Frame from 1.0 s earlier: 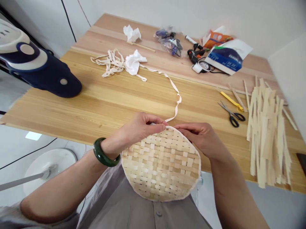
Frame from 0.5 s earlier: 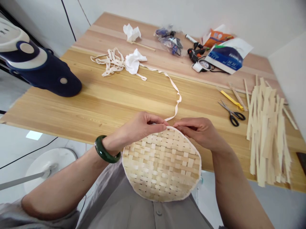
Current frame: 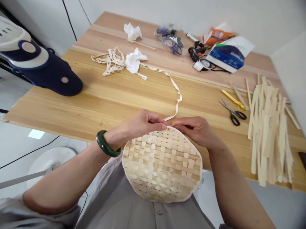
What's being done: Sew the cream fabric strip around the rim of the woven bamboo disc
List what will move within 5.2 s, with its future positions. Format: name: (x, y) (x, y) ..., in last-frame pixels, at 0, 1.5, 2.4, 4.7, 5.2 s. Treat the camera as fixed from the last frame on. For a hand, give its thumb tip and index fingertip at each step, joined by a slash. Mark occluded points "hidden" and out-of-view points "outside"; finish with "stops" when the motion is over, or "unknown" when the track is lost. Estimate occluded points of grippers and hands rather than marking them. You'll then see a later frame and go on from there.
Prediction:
woven bamboo disc: (162, 164) (164, 164) (163, 164) (151, 160) (149, 161)
sewing needle with thread: hidden hidden hidden (217, 122) (163, 125)
left hand: (169, 128)/(168, 132) (171, 128)/(172, 131) (170, 127)/(170, 131) (158, 123)/(155, 130) (159, 123)/(156, 129)
right hand: (173, 127)/(166, 128) (173, 127)/(167, 128) (175, 129)/(170, 131) (199, 130)/(195, 128) (170, 129)/(161, 125)

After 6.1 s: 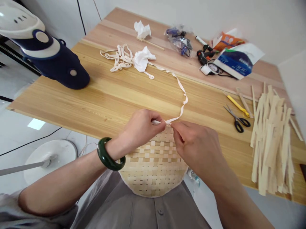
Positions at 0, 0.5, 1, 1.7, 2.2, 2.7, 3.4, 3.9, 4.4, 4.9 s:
woven bamboo disc: (153, 160) (152, 160) (157, 161) (162, 164) (160, 160) (162, 160) (162, 157) (164, 156) (165, 158) (161, 159)
sewing needle with thread: (171, 125) (171, 126) (192, 112) (195, 110) hidden hidden (184, 131) (187, 130) stops
left hand: (164, 124)/(161, 129) (162, 123)/(160, 128) (166, 125)/(166, 130) (172, 128)/(169, 132) (167, 124)/(163, 129) (172, 123)/(166, 130) (166, 115)/(168, 121) (160, 118)/(167, 117) (159, 122)/(164, 122) (170, 120)/(168, 121)
right hand: (179, 129)/(176, 138) (176, 129)/(175, 136) (192, 110)/(190, 113) (204, 101)/(208, 102) unknown

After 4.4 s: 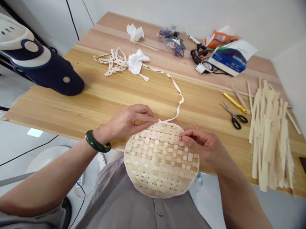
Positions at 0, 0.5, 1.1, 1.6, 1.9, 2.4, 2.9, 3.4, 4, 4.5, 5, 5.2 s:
woven bamboo disc: (162, 160) (158, 162) (159, 162) (159, 162) (159, 163) (159, 164) (161, 164) (164, 166) (168, 167) (170, 170) stops
sewing needle with thread: (184, 130) (183, 132) (183, 131) (183, 131) (183, 132) (232, 120) (238, 129) hidden hidden (177, 130) hidden hidden
left hand: (154, 125)/(160, 124) (165, 122)/(163, 122) (167, 119)/(164, 129) (169, 123)/(166, 126) (169, 126)/(166, 129) (166, 127)/(163, 131) (166, 128)/(163, 132) (169, 132)/(170, 134) (175, 133)/(174, 135) stops
right hand: (181, 138)/(181, 144) (180, 139)/(180, 145) (180, 138)/(179, 144) (179, 138)/(178, 144) (179, 140)/(178, 145) (234, 119)/(237, 119) (234, 130)/(233, 128) (177, 132)/(171, 133) (180, 132)/(176, 134) (181, 133)/(177, 135) stops

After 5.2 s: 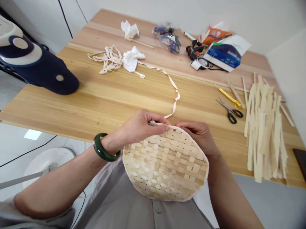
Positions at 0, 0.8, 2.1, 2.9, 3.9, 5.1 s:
woven bamboo disc: (165, 163) (168, 166) (170, 166) (166, 163) (163, 163) (153, 157)
sewing needle with thread: hidden hidden hidden hidden (173, 125) (215, 123)
left hand: (171, 128)/(171, 131) (171, 129)/(172, 133) (172, 128)/(173, 132) (170, 126)/(169, 132) (172, 126)/(168, 132) (158, 121)/(155, 129)
right hand: (176, 129)/(173, 131) (171, 139)/(168, 130) (171, 138)/(166, 133) (174, 134)/(170, 129) (178, 126)/(176, 122) (203, 133)/(198, 129)

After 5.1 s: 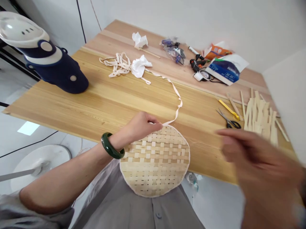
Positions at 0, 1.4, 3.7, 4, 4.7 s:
woven bamboo disc: (155, 161) (153, 161) (161, 163) (160, 160) (181, 160)
sewing needle with thread: (216, 132) (170, 129) hidden (228, 138) hidden
left hand: (161, 126)/(159, 134) (162, 128)/(159, 134) (167, 128)/(165, 134) (169, 124)/(168, 131) (160, 108)/(158, 111)
right hand: (205, 140)/(200, 136) (177, 134)/(175, 143) unknown

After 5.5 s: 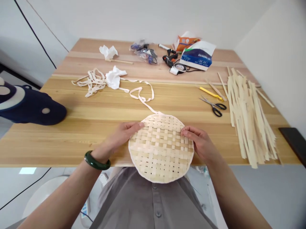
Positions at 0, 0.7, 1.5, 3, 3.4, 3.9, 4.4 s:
woven bamboo disc: (161, 148) (150, 118) (152, 102) (151, 107) (151, 106) (150, 105) (152, 107)
sewing needle with thread: hidden (171, 101) (174, 89) stops
left hand: (145, 125)/(150, 131) (137, 115)/(139, 107) (139, 99)/(139, 91) (133, 90)/(139, 90) (127, 87)/(141, 90) (136, 100)/(140, 93) (138, 99)/(141, 97)
right hand: (182, 131)/(183, 136) (172, 102)/(172, 107) (174, 88)/(174, 92) stops

